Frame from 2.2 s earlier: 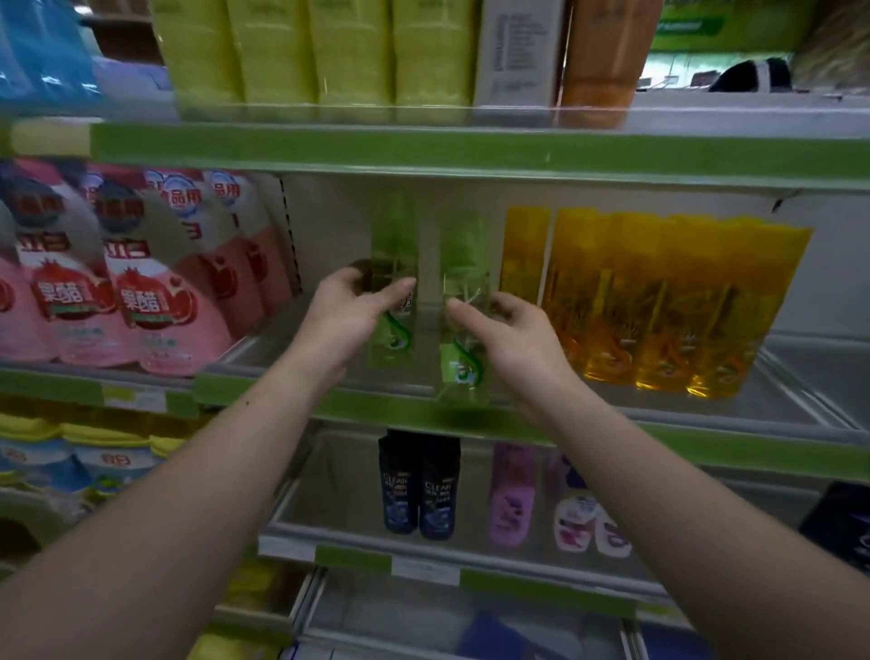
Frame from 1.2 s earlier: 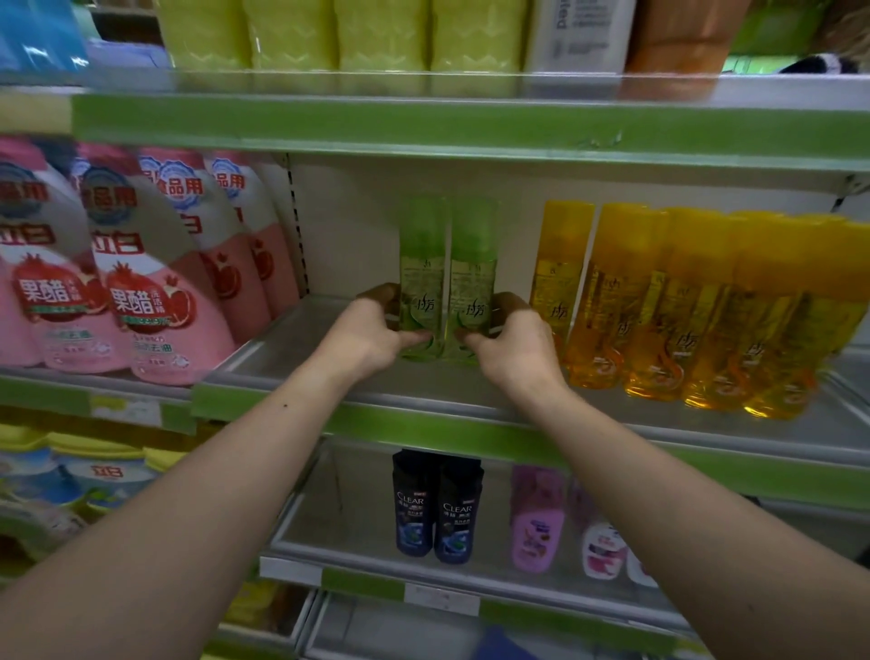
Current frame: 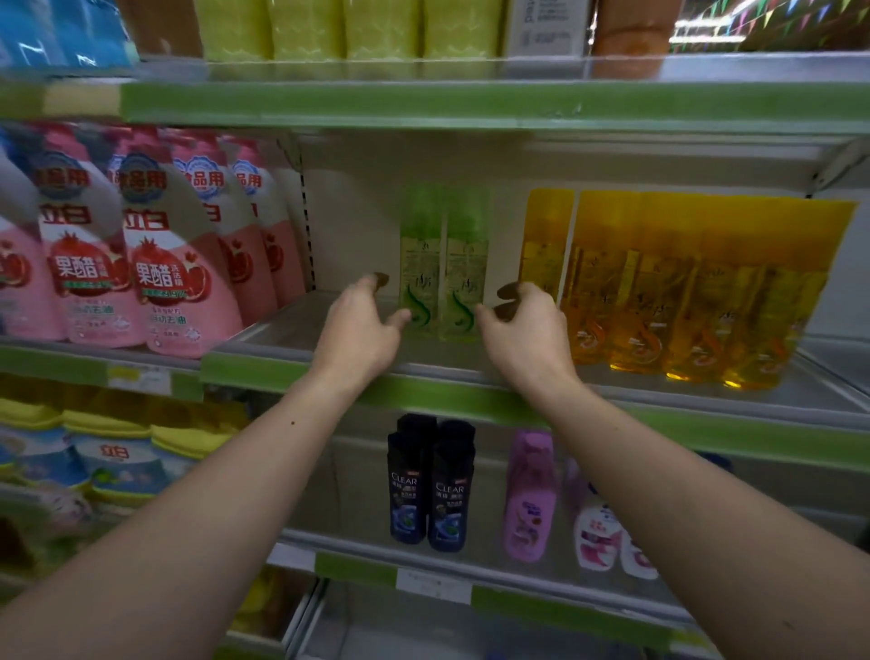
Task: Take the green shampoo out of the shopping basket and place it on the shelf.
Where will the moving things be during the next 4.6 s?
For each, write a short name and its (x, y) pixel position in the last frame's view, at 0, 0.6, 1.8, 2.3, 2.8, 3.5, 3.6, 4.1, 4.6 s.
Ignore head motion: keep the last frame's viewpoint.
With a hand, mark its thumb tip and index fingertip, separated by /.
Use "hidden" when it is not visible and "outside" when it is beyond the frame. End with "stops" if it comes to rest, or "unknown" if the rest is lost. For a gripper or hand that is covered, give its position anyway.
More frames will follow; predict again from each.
left hand: (407, 308)/(381, 276) outside outside outside outside outside outside outside outside
right hand: (482, 298)/(498, 288) outside outside outside outside outside outside outside outside

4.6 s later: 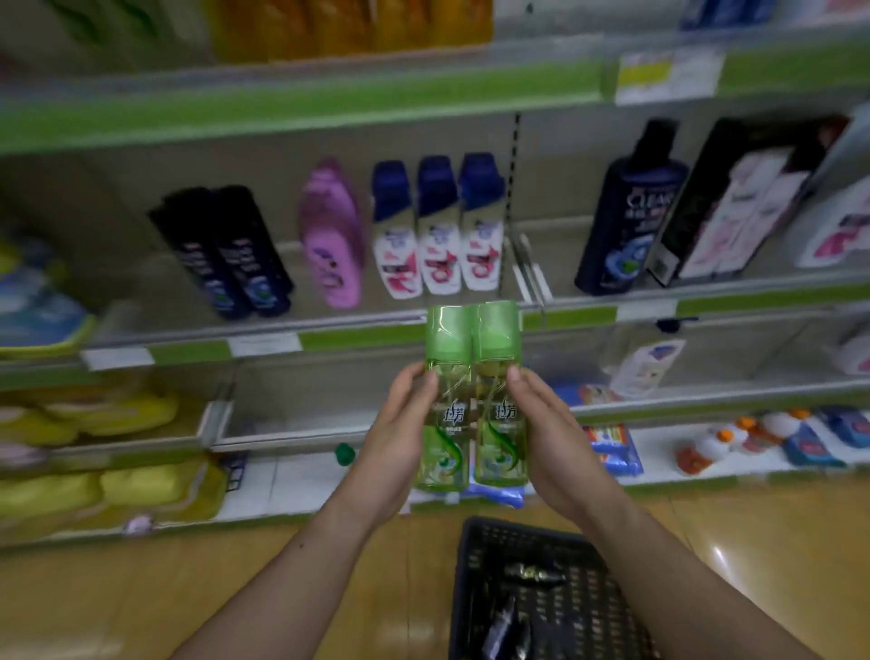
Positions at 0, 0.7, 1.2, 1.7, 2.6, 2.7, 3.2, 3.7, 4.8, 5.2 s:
green shampoo bottle: (447, 399) (98, 173) outside outside outside outside outside outside stops
green shampoo bottle: (499, 395) (175, 161) outside outside outside outside outside outside stops
left hand: (445, 369)/(445, 358) (65, 130)/(77, 108) outside outside (60, 32)/outside (66, 35)/outside (84, 51)/(70, 3) outside (535, 521)/(539, 539) (529, 601)/(529, 608)
right hand: (512, 361)/(497, 354) (163, 110)/(179, 114) outside outside (74, 11)/outside (75, 9)/outside (79, 12)/outside outside/(158, 8) (605, 523)/(610, 561) (567, 610)/(567, 622)

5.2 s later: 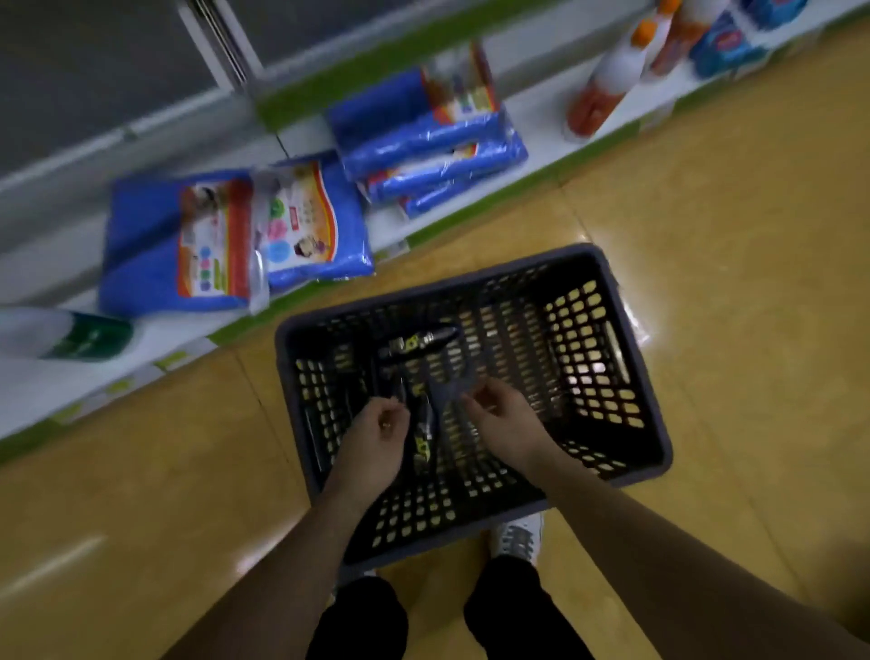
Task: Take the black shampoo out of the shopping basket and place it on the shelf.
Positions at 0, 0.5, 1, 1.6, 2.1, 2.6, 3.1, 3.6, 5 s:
black sunflower shampoo bottle: (423, 434) (425, 423) (447, 411) (433, 313) hidden hidden hidden hidden hidden
left hand: (405, 406)/(409, 412) (411, 428)/(403, 419) (402, 412)/(399, 402) (352, 325)/(362, 323) unknown
right hand: (461, 393)/(466, 405) (409, 439)/(440, 422) (430, 422)/(448, 410) (422, 295)/(420, 281) unknown

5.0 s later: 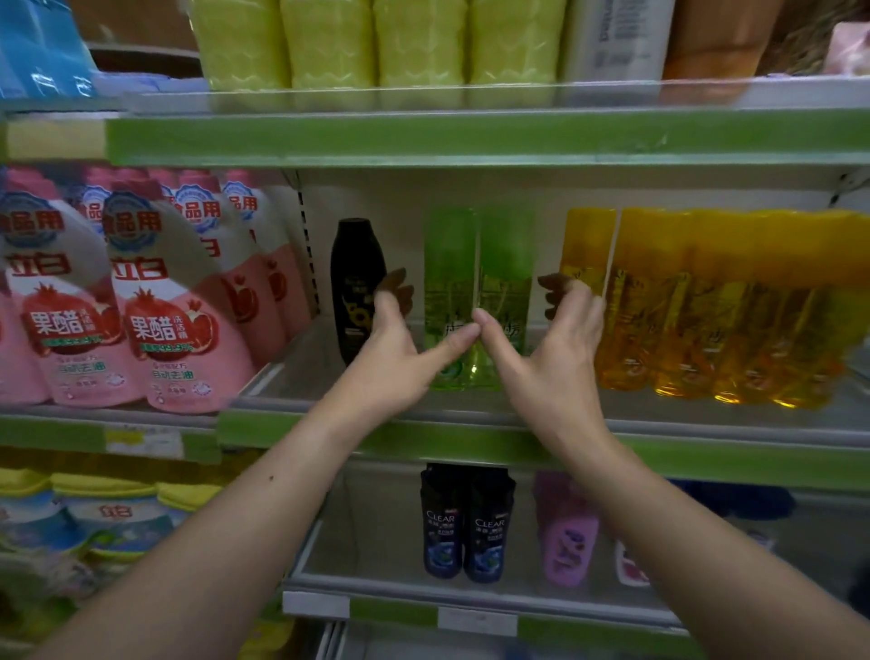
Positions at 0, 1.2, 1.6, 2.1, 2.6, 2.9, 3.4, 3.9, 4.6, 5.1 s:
green shampoo bottle: (450, 297) (468, 301) (478, 302) stops
green shampoo bottle: (503, 297) (537, 302) stops
black sunflower shampoo bottle: (359, 293) (359, 293) (359, 293) (359, 293) (362, 291) (383, 283) stops
left hand: (481, 325)/(396, 281) (470, 331)/(461, 308) (523, 347)/(513, 327) (434, 300)/(405, 301) (360, 344)/(360, 317) (385, 326)/(380, 309) (353, 327)/(346, 298) (546, 518)/(561, 566) outside outside
right hand: (475, 316)/(549, 286) (547, 295)/(557, 270) (502, 311)/(516, 300) (562, 297)/(576, 297) (356, 340)/(380, 324) (375, 333)/(391, 309) (374, 332)/(394, 318) (663, 517)/(670, 582) outside outside

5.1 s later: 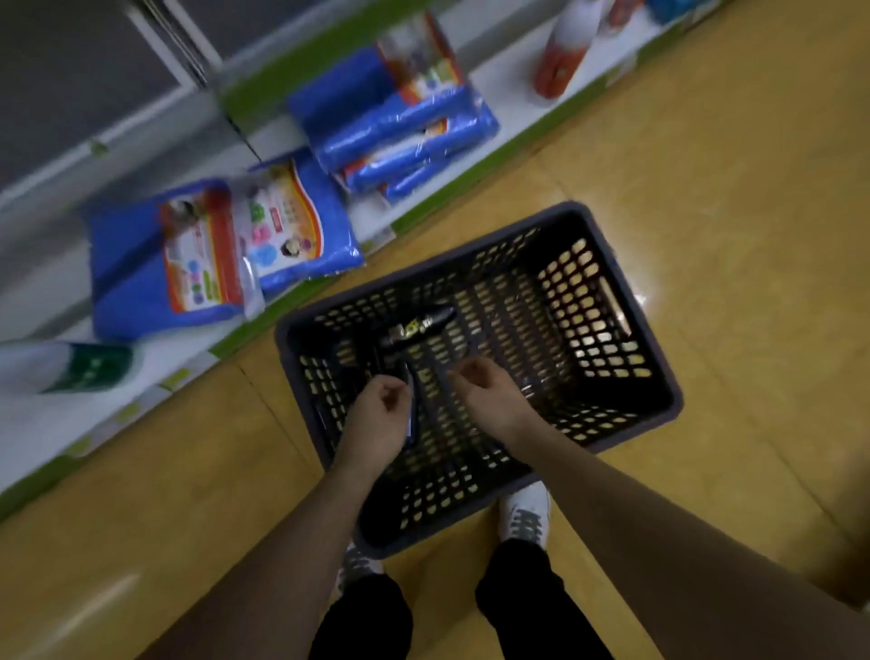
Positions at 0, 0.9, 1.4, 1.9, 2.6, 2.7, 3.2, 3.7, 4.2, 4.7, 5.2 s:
black sunflower shampoo bottle: (409, 406) (416, 382) (436, 332) hidden hidden hidden hidden hidden hidden hidden hidden
left hand: (407, 381)/(409, 386) (387, 376)/(386, 371) (403, 302)/(414, 305) unknown
right hand: (449, 369)/(449, 373) (398, 397)/(430, 388) (409, 354)/(436, 323) unknown

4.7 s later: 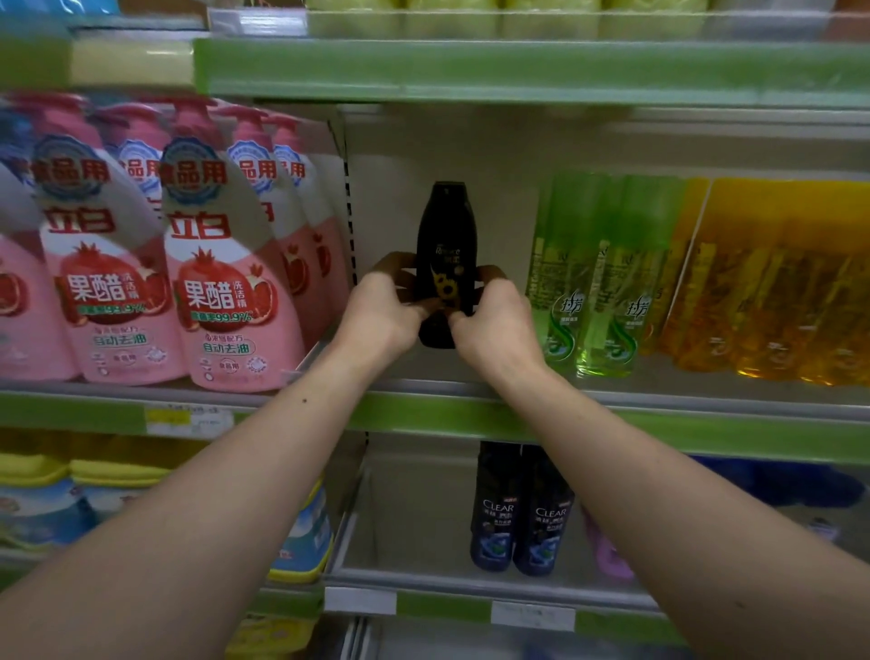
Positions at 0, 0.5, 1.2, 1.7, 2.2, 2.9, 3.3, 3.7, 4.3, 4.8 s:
black sunflower shampoo bottle: (446, 267) (465, 274) hidden hidden hidden hidden hidden hidden hidden hidden
left hand: (439, 304)/(425, 269) (456, 284)/(462, 307) outside outside outside outside outside outside outside outside
right hand: (455, 312)/(463, 289) (515, 301)/(509, 330) outside outside outside outside outside outside outside outside

